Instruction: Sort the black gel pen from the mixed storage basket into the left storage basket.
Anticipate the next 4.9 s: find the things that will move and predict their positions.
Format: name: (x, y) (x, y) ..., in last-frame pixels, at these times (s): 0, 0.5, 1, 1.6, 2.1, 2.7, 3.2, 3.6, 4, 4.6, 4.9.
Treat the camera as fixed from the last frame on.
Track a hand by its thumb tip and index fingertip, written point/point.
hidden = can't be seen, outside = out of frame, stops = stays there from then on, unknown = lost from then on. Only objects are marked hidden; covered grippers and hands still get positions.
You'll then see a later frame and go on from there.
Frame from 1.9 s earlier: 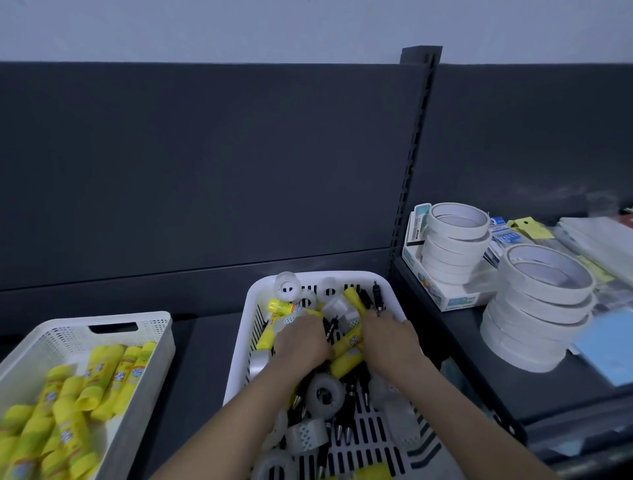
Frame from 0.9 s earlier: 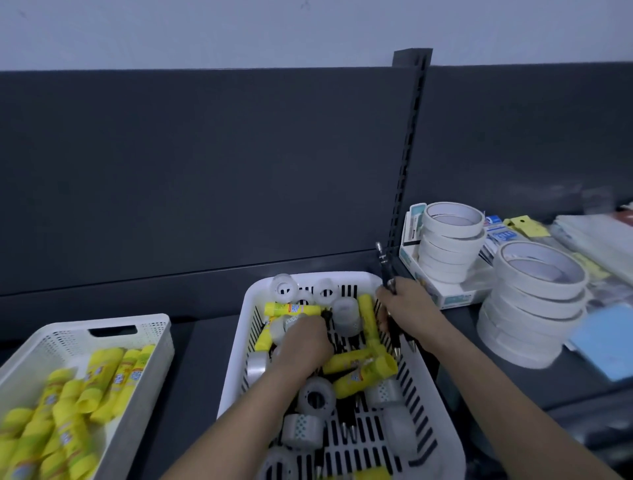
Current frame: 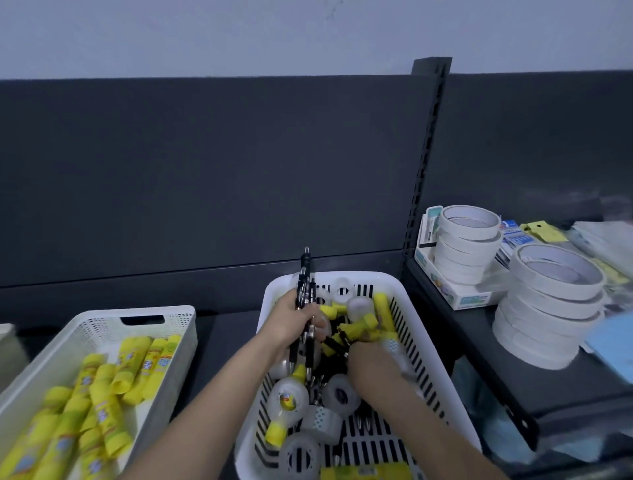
bunch of black gel pens: (306, 312) (287, 319) (274, 315) outside outside hidden hidden hidden hidden hidden hidden
bunch of black gel pens: (339, 346) (332, 359) (364, 345) (98, 357) outside hidden hidden hidden hidden hidden hidden
pair of yellow glue sticks: hidden hidden hidden hidden hidden hidden (306, 307) (306, 307) (336, 319) (338, 316) (314, 305)
left hand: (314, 305)/(315, 305) (295, 323)/(296, 319) (284, 319)/(289, 314) outside outside outside/(12, 340) (246, 354)/(255, 329) (301, 408)/(294, 382) (325, 327)/(330, 308) (336, 313)/(344, 306) (297, 300)/(298, 299)
right hand: (358, 362)/(356, 371) (345, 370)/(346, 384) (343, 340)/(340, 341) (76, 356)/(65, 360) outside (54, 375)/(92, 353) (340, 380)/(348, 373) (374, 398)/(378, 355) (354, 367)/(362, 354) (383, 316)/(379, 325) (377, 328)/(376, 328)

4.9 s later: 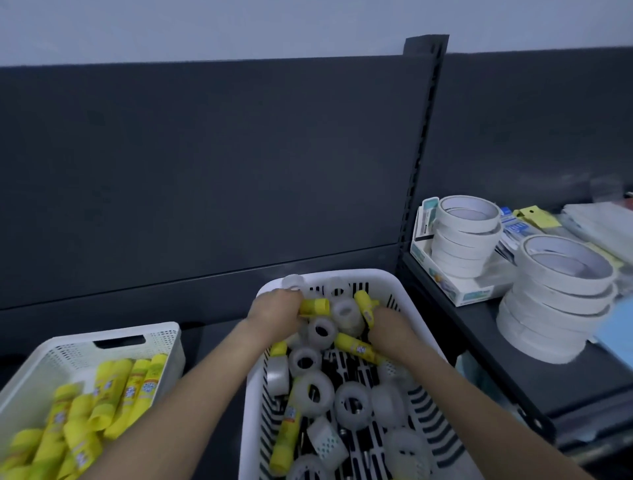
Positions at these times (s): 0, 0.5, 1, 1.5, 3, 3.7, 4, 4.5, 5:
pair of yellow glue sticks: (309, 308) (315, 309) (289, 301) (87, 377) hidden hidden hidden hidden hidden
pair of yellow glue sticks: (367, 310) (361, 336) (378, 317) (239, 361) hidden hidden hidden hidden hidden
pair of yellow glue sticks: (288, 435) (288, 435) (288, 435) (288, 435) (288, 435) (293, 427) (301, 411) (283, 351) (273, 318)
pair of yellow glue sticks: outside outside outside outside outside outside (380, 449) (377, 419) (348, 282)
left hand: (291, 306)/(292, 305) (295, 318)/(297, 304) (291, 315)/(282, 318) (83, 414)/(78, 412) (266, 401)/(276, 387) (313, 409)/(303, 380) (304, 403)/(303, 400) (290, 346)/(284, 352) (291, 316)/(297, 311)
right hand: (377, 329)/(377, 330) (362, 350)/(376, 351) (366, 324)/(362, 326) (214, 380)/(211, 380) (356, 414)/(364, 376) (369, 436)/(360, 389) (377, 418)/(374, 389) (367, 426)/(379, 422) (352, 287)/(356, 295)

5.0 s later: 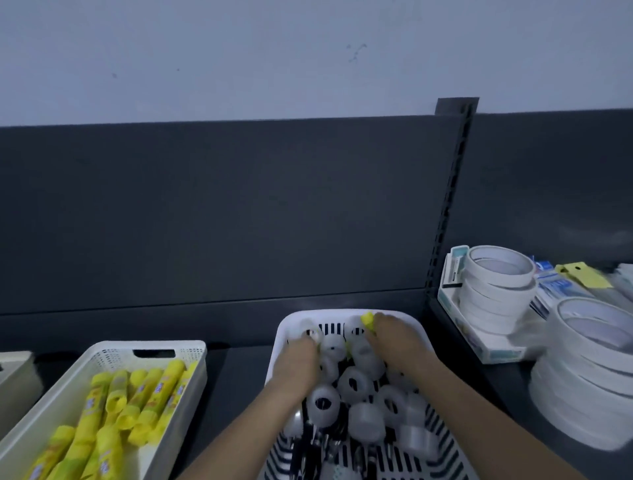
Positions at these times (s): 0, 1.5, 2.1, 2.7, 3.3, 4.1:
pair of yellow glue sticks: (293, 348) (289, 361) (11, 435) (62, 432) hidden hidden
pair of yellow glue sticks: (370, 322) (368, 347) (155, 418) (148, 425) hidden hidden
left hand: (309, 349)/(315, 345) (297, 382)/(292, 363) (12, 465)/(27, 435) (44, 432)/(73, 394) (247, 416)/(265, 397) (327, 451)/(336, 397)
right hand: (373, 327)/(377, 336) (356, 355)/(358, 350) (124, 429)/(110, 423) (137, 431)/(144, 403) (360, 435)/(360, 410) outside/(363, 446)

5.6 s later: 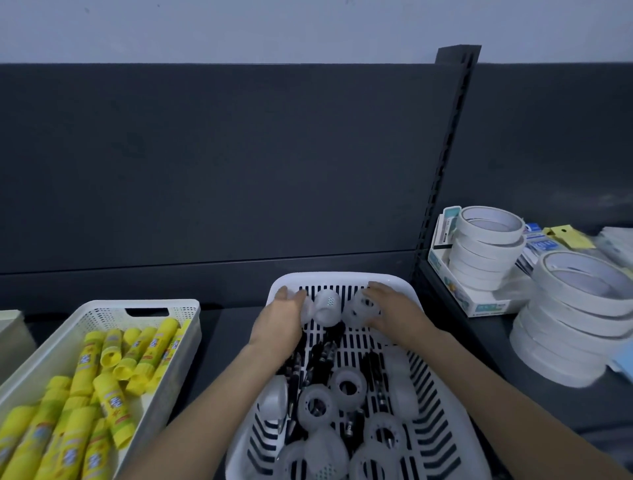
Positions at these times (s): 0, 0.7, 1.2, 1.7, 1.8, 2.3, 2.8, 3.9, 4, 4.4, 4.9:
bunch of black gel pens: (299, 361) (326, 351) (320, 355) (306, 334) (301, 327) (303, 333) (301, 338) outside outside outside hidden
bunch of black gel pens: (372, 371) (366, 363) (355, 352) (361, 334) (344, 332) (359, 330) (326, 329) (179, 346) (78, 362) outside hidden
left hand: (287, 316)/(300, 294) (320, 376)/(305, 346) (325, 381)/(315, 367) (319, 328)/(309, 329) (312, 316)/(303, 317) (315, 325)/(305, 331) (313, 324)/(303, 328) outside outside outside outside
right hand: (368, 317)/(361, 288) (352, 370)/(384, 379) (341, 370)/(369, 377) (346, 307)/(349, 319) (327, 328)/(337, 339) (353, 328)/(362, 340) (316, 348)/(330, 356) (145, 359)/(134, 346) (36, 392)/(28, 371) outside outside/(7, 359)

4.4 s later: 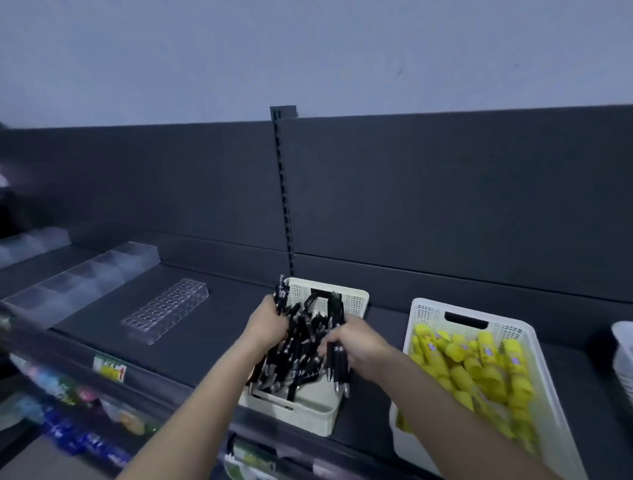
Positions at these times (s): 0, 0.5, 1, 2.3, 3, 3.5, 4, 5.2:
bunch of black gel pens: hidden hidden hidden outside outside outside outside (356, 344)
bunch of black gel pens: hidden hidden hidden outside outside outside outside (533, 390)
left hand: (284, 320)/(284, 309) (339, 328)/(341, 314) (589, 386)/(584, 362) outside outside outside outside (364, 331)/(368, 343)
right hand: (325, 344)/(327, 322) (428, 350)/(414, 332) outside outside outside outside outside (504, 367)/(490, 352)

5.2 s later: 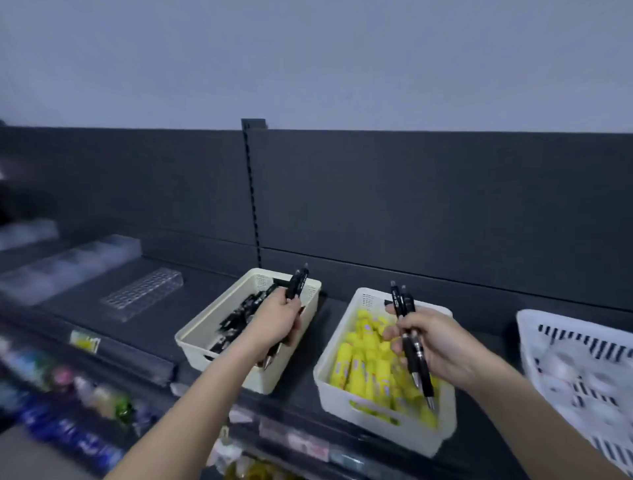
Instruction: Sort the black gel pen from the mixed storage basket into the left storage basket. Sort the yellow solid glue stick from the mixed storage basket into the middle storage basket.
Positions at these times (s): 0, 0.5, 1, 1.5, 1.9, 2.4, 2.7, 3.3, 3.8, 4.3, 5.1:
bunch of black gel pens: (287, 310) (237, 300) hidden hidden hidden hidden hidden hidden hidden hidden hidden
bunch of black gel pens: (411, 341) (287, 317) (280, 329) hidden hidden hidden hidden hidden hidden hidden hidden
cream plastic basket of pens: (247, 327) (247, 327) (247, 327) (247, 327) (285, 351) (227, 318) (216, 314) (187, 293) stops
pair of black gel pens: hidden hidden hidden hidden hidden hidden hidden hidden (209, 284) (191, 248) (114, 230)
pair of black gel pens: hidden hidden hidden hidden hidden hidden hidden hidden (219, 293) (199, 273) (135, 233)
left hand: (295, 300)/(295, 308) (241, 299)/(248, 296) (254, 340)/(231, 333) (260, 310)/(242, 317) (207, 304)/(206, 313) (157, 275)/(143, 281) (164, 278)/(149, 283) (191, 274)/(192, 280) (216, 291)/(206, 287) (201, 244)/(201, 240) (135, 223)/(129, 222)
right hand: (394, 326)/(385, 315) (285, 315)/(282, 299) (288, 313)/(282, 309) (293, 313)/(288, 306) (291, 328)/(288, 319) (228, 301)/(226, 292) (225, 302)/(228, 290) (199, 284)/(200, 295) (213, 295)/(215, 301) (194, 267)/(198, 268) (133, 238)/(128, 231)

